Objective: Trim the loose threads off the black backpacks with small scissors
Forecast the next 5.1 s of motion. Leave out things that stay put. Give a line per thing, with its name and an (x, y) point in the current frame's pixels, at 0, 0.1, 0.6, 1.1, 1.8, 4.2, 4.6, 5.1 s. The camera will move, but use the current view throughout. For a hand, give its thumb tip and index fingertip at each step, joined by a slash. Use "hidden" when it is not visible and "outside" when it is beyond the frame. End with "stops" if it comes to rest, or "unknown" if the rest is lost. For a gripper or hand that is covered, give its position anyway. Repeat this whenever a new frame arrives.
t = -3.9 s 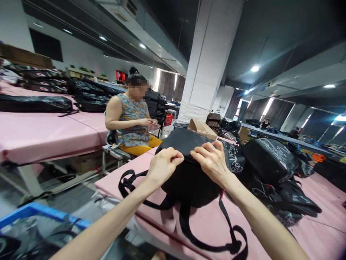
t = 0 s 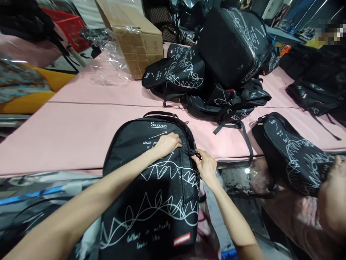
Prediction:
black backpack with white doodles: (151, 189) (151, 189) (151, 188) (151, 189) (152, 189) (151, 188) (150, 199) (151, 198)
small thread scissors: (196, 154) (196, 154) (186, 151) (183, 147) (208, 146) hidden (216, 200) (202, 214)
left hand: (180, 144)/(179, 145) (181, 144)/(179, 145) (176, 142)/(176, 144) (176, 142)/(176, 144) (186, 171)/(172, 166) outside (133, 256)/(146, 250) outside/(111, 259)
right hand: (193, 157)/(196, 151) (194, 156)/(196, 150) (188, 152)/(187, 150) (184, 149)/(185, 149) (212, 145)/(212, 144) (190, 142)/(192, 134) (213, 189)/(207, 188) (192, 217)/(201, 218)

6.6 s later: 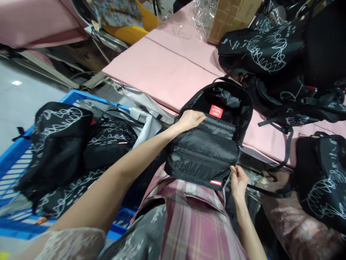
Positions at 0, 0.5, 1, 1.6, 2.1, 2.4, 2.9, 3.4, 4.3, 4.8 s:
black backpack with white doodles: (208, 137) (208, 149) (202, 148) (205, 149) (205, 151) (205, 150) (206, 151) (205, 147) (214, 138) (212, 142)
left hand: (204, 120)/(204, 122) (207, 147)/(206, 149) (190, 128)/(194, 127) (194, 131)/(198, 129) (194, 134)/(200, 130) (196, 135)/(200, 134) (196, 135)/(200, 135) (201, 130)/(203, 131) (256, 141)/(252, 141) unknown
right hand: (231, 168)/(232, 176) (220, 128)/(219, 119) (221, 132)/(223, 130) (222, 131)/(222, 128) (222, 131)/(223, 128) (222, 121)/(222, 116) (245, 118)/(242, 115) (242, 158)/(244, 151) (251, 148)/(250, 145) (250, 152)/(246, 154)

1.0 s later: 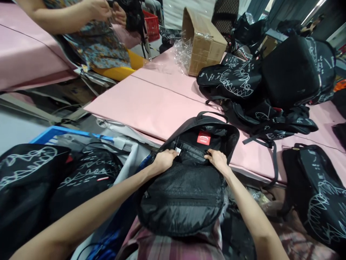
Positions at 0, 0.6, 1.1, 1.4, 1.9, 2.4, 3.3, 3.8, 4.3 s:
black backpack with white doodles: (187, 177) (190, 178) (190, 179) (190, 179) (192, 179) (189, 176) (196, 166) (196, 170) (192, 174)
left hand: (172, 157)/(178, 154) (177, 160)/(182, 156) (178, 162)/(185, 156) (180, 162)/(185, 159) (181, 162)/(186, 160) (182, 159)/(185, 160) (238, 164)/(234, 164) unknown
right hand: (205, 156)/(207, 153) (206, 155)/(207, 152) (206, 155)/(207, 151) (204, 145)/(205, 140) (222, 144)/(220, 140) (229, 183)/(230, 174) (235, 172)/(233, 168) (235, 175)/(232, 178) (217, 181)/(213, 177)

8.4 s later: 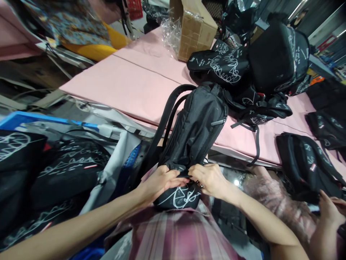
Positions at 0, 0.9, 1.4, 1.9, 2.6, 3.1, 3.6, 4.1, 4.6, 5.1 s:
black backpack with white doodles: (189, 148) (170, 147) (151, 153) (181, 154) (188, 154) (190, 154) (192, 154) (197, 151) (198, 147) (194, 155)
small thread scissors: hidden (212, 168) (199, 151) (198, 153) (196, 157) (205, 157) (211, 174) (211, 182) (212, 190) (221, 173)
left hand: (187, 171)/(174, 174) (152, 146)/(147, 153) unknown
right hand: (195, 178)/(190, 176) (206, 162)/(201, 159) (198, 147)/(193, 147) (202, 187)/(188, 185) (203, 158)/(195, 154) (198, 163)/(202, 157) (201, 172)/(201, 173) (205, 179)/(200, 175) (207, 180)/(201, 175) (207, 163)/(198, 156)

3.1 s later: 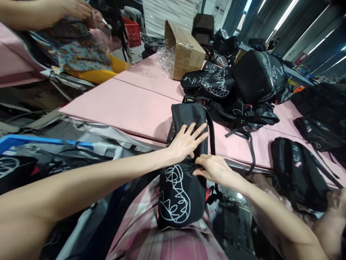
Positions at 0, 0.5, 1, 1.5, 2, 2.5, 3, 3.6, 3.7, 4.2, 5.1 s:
black backpack with white doodles: (185, 166) (186, 166) (191, 162) (193, 158) (188, 167) (223, 109) (212, 114) (211, 118) (211, 117) (209, 118) (213, 115)
small thread scissors: (199, 168) (205, 185) (207, 193) (208, 201) (215, 182) (222, 162) (230, 142) (251, 91) (248, 93) hidden hidden
left hand: (194, 153)/(208, 133) (193, 160)/(195, 159) (193, 181)/(186, 184) (197, 182)/(188, 190) (192, 117)/(186, 117) (217, 112)/(205, 111) (205, 93)/(208, 75) (214, 81)/(211, 92) (216, 81)/(211, 91) (218, 76)/(211, 87) (221, 74)/(211, 85)
right hand: (193, 174)/(196, 168) (196, 183)/(196, 184) (200, 190)/(195, 186) (202, 192)/(197, 186) (202, 173)/(192, 167) (216, 179)/(207, 177) (224, 145)/(230, 134) (248, 97)/(250, 88) (241, 94)/(245, 94) (240, 93)/(240, 96) (239, 93)/(238, 97)

